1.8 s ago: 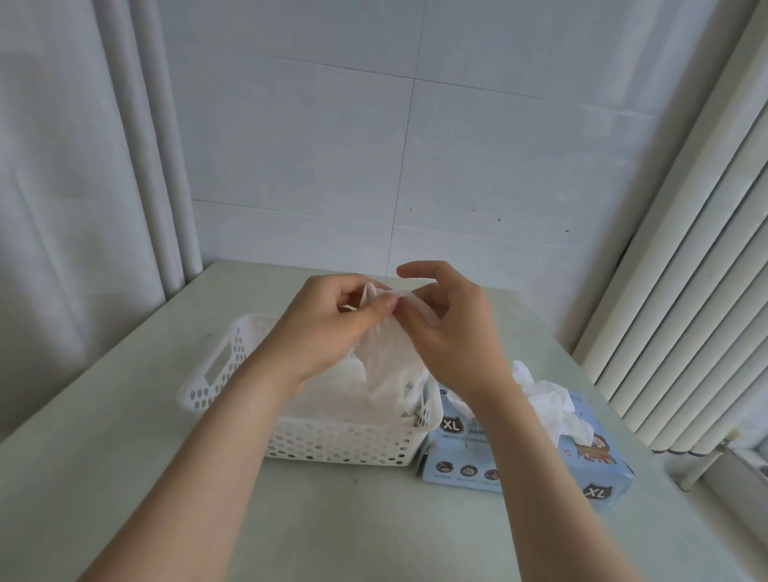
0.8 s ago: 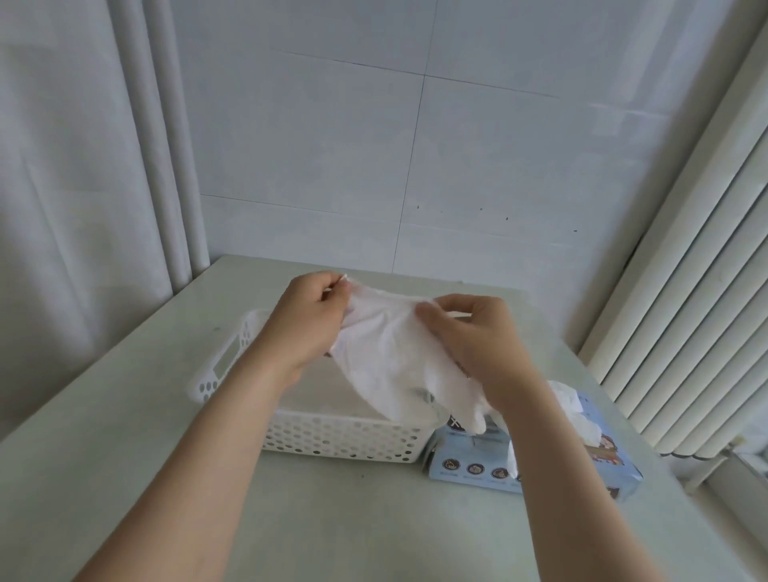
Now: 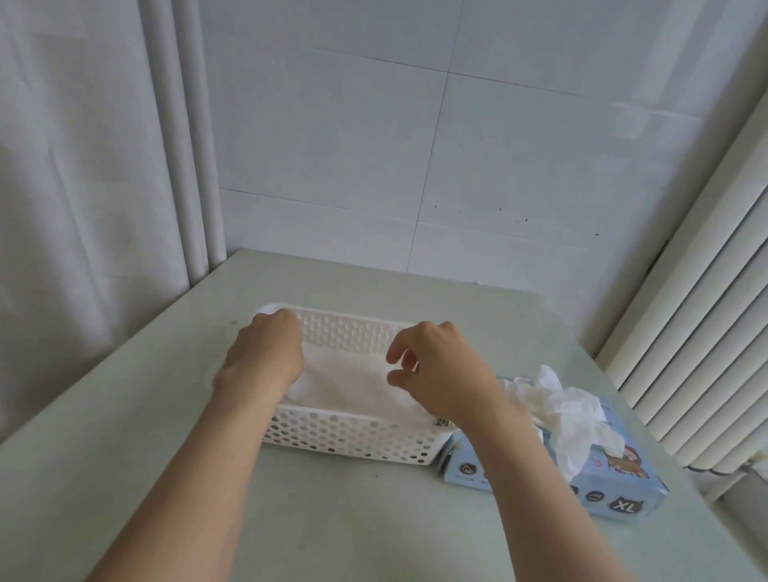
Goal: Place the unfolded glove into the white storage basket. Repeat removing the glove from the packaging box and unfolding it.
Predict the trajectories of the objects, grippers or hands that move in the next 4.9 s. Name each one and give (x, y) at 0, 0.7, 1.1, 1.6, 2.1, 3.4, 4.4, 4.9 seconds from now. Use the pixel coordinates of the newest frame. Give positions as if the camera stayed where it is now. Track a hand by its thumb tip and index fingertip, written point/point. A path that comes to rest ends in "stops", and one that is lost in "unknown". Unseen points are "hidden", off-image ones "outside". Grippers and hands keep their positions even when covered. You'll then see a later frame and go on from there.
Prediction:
translucent white disposable glove: (348, 380) (357, 380) (398, 412) stops
translucent white disposable glove: (566, 418) (566, 418) (566, 418) (566, 418) (579, 433) (529, 410) (465, 367) (458, 355)
left hand: (273, 341)/(285, 339) (311, 360)/(325, 351) (364, 401)/(356, 372) (502, 407)/(497, 405) (519, 426)/(520, 384) (485, 324)/(511, 340) (444, 300)/(442, 296) (419, 300)/(435, 284)
right hand: (392, 370)/(390, 357) (387, 402)/(387, 372) (407, 336)/(400, 344) (539, 362)/(535, 366) (557, 377)/(549, 378) (541, 346)/(547, 331) (492, 327)/(493, 294) (482, 271)/(462, 287)

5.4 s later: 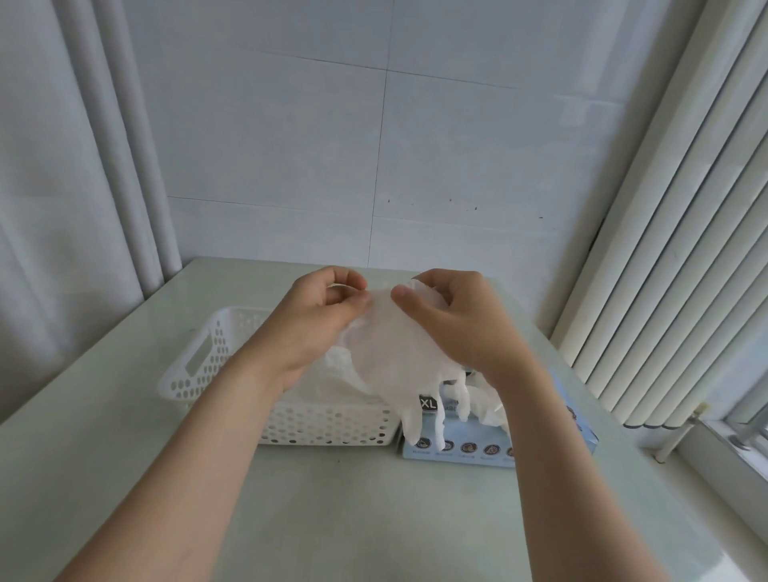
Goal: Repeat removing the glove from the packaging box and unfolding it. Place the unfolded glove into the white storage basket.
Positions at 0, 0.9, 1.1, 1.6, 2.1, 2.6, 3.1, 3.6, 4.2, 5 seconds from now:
translucent white disposable glove: (396, 348) (371, 341) (372, 336) (371, 343) (283, 363) (286, 368) (312, 402) stops
translucent white disposable glove: hidden (488, 396) (488, 396) (488, 396) (488, 396) (488, 396) (488, 396) (488, 396) (518, 387) (461, 381)
left hand: (367, 297)/(367, 292) (311, 240)/(311, 257) (325, 242)/(319, 257) (338, 269)/(333, 279) (252, 326)/(239, 325) (291, 370)/(298, 344) (316, 387)/(315, 343) (445, 367)/(451, 360) (457, 390)/(461, 372) (445, 312)/(445, 327)
right hand: (397, 285)/(403, 299) (398, 295)/(408, 311) (416, 281)/(413, 296) (413, 288)/(414, 299) (326, 339)/(341, 323) (344, 398)/(339, 362) (338, 362)/(340, 341) (480, 357)/(482, 344) (527, 313)/(522, 314) (463, 354)/(476, 322)

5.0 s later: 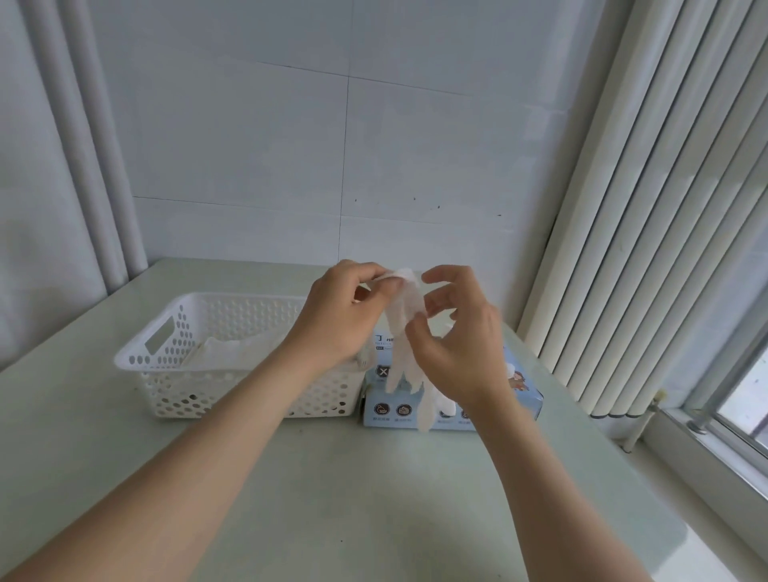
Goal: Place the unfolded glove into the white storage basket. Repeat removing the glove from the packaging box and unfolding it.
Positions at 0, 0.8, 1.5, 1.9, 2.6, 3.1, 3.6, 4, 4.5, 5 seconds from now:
translucent white disposable glove: (406, 330) (341, 300) (296, 279) (304, 291) (264, 337) (249, 335) (252, 365) stops
translucent white disposable glove: hidden hidden hidden hidden (438, 352) (438, 352) (438, 352) (438, 352) (457, 354) (473, 350)
left hand: (395, 278)/(398, 295) (345, 225)/(342, 261) (270, 212)/(272, 248) (299, 229)/(298, 253) (208, 308)/(202, 300) (286, 362)/(286, 336) (304, 327)/(313, 328) (414, 349)/(404, 350) (432, 379)/(417, 353) (431, 378)/(420, 355)
right hand: (414, 317)/(423, 285) (393, 261)/(373, 245) (364, 254)/(357, 269) (370, 287)/(360, 296) (337, 296)/(343, 282) (286, 370)/(292, 339) (336, 314)/(319, 317) (450, 335)/(442, 321) (470, 339)/(465, 349) (491, 288)/(489, 303)

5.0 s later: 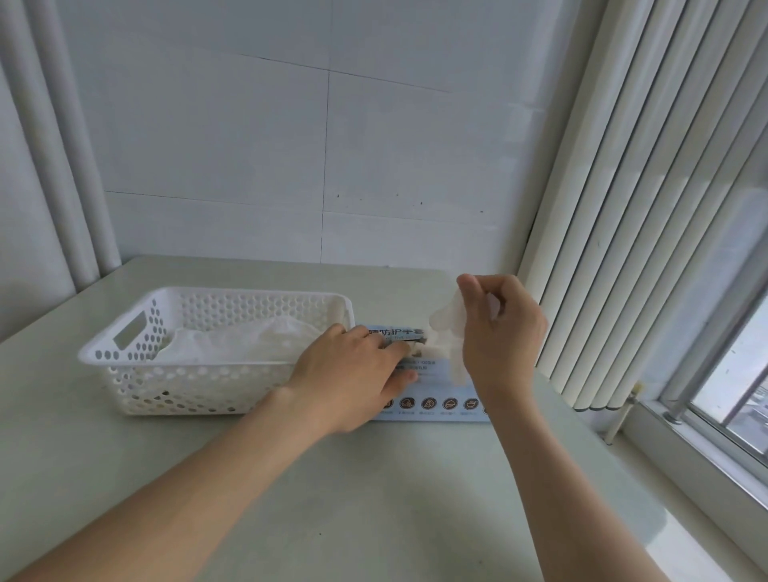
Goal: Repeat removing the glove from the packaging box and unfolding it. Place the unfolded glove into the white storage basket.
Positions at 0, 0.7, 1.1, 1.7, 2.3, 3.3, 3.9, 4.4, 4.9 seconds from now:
translucent white disposable glove: (449, 330) (406, 323) (381, 310) (380, 312) (403, 307) (399, 357) (393, 348) (402, 326) (388, 337)
left hand: (412, 368)/(402, 346) (393, 314)/(405, 306) (371, 275)/(377, 280) (331, 280)/(331, 273) (413, 315)/(400, 292) (425, 304)/(410, 292) (394, 277)/(391, 293) (371, 265)/(371, 295) (375, 269)/(382, 289)
right hand: (471, 277)/(468, 292) (441, 274)/(418, 278) (431, 314)/(411, 307) (417, 314)/(408, 278) (424, 312)/(414, 277) (423, 282)/(424, 297) (398, 310)/(409, 290) (429, 294)/(421, 303) (419, 307)/(408, 303)

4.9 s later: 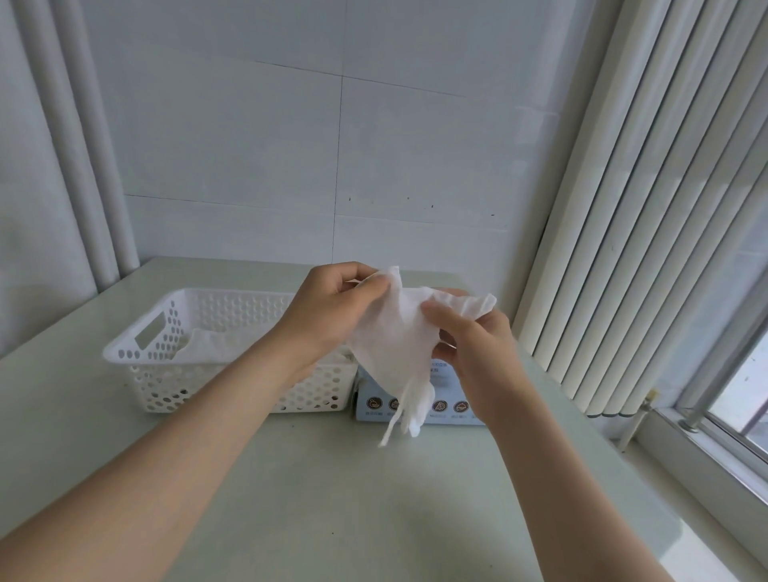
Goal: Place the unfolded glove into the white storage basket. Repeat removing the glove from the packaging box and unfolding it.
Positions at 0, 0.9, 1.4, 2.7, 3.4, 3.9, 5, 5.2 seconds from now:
translucent white disposable glove: (401, 340) (379, 343) (385, 331) (275, 339) (251, 341) stops
left hand: (387, 272)/(394, 292) (371, 259)/(374, 268) (359, 239)/(367, 245) (240, 329)/(264, 316) (390, 330)/(385, 344) (420, 384)/(399, 359) (410, 360)/(401, 319) (406, 343)/(408, 325)
right hand: (430, 311)/(419, 306) (411, 331)/(400, 322) (422, 311)/(412, 316) (295, 370)/(285, 349) (422, 316)/(422, 322) (419, 344)/(420, 352) (447, 326)/(436, 303) (429, 335)/(424, 334)

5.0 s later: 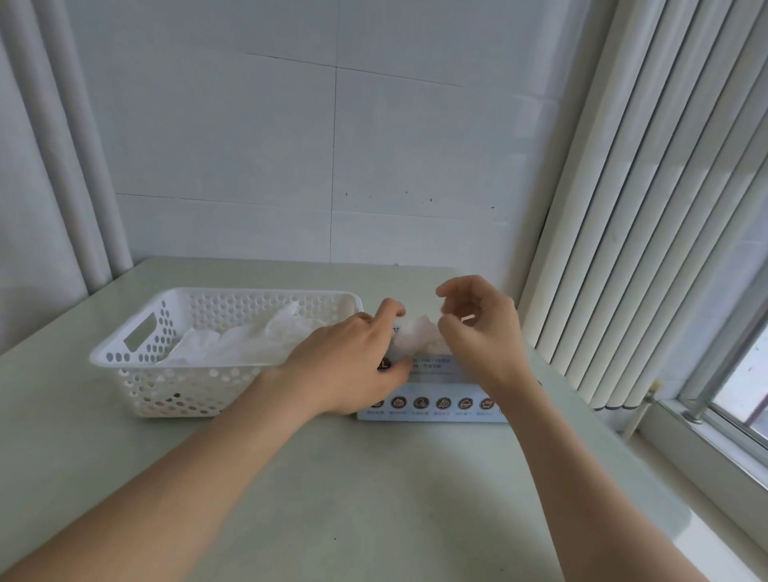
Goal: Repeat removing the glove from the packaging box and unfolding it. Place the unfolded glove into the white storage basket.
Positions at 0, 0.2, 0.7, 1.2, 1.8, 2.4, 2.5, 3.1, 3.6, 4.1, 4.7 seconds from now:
translucent white disposable glove: (416, 336) (413, 336) (418, 333) (425, 320) (453, 317) (432, 350) (428, 347) (449, 327) (475, 309) (436, 293) (398, 307)
left hand: (412, 357)/(402, 315) (408, 339)/(410, 320) (407, 315)/(391, 338) (426, 336)/(423, 318) (435, 376)/(409, 357) (415, 325)/(419, 327) (402, 321)/(409, 330) (374, 368)/(422, 343) (427, 380)/(406, 362) (425, 311)/(428, 316) (368, 294)/(367, 282)
right hand: (450, 320)/(438, 297) (431, 330)/(425, 330) (443, 311)/(433, 317) (441, 298)/(431, 305) (499, 279)/(485, 283) (445, 329)/(429, 319) (441, 339)/(426, 327) (493, 283)/(484, 290) (557, 258)/(537, 259) (516, 265)/(506, 284) (431, 261)/(420, 250)

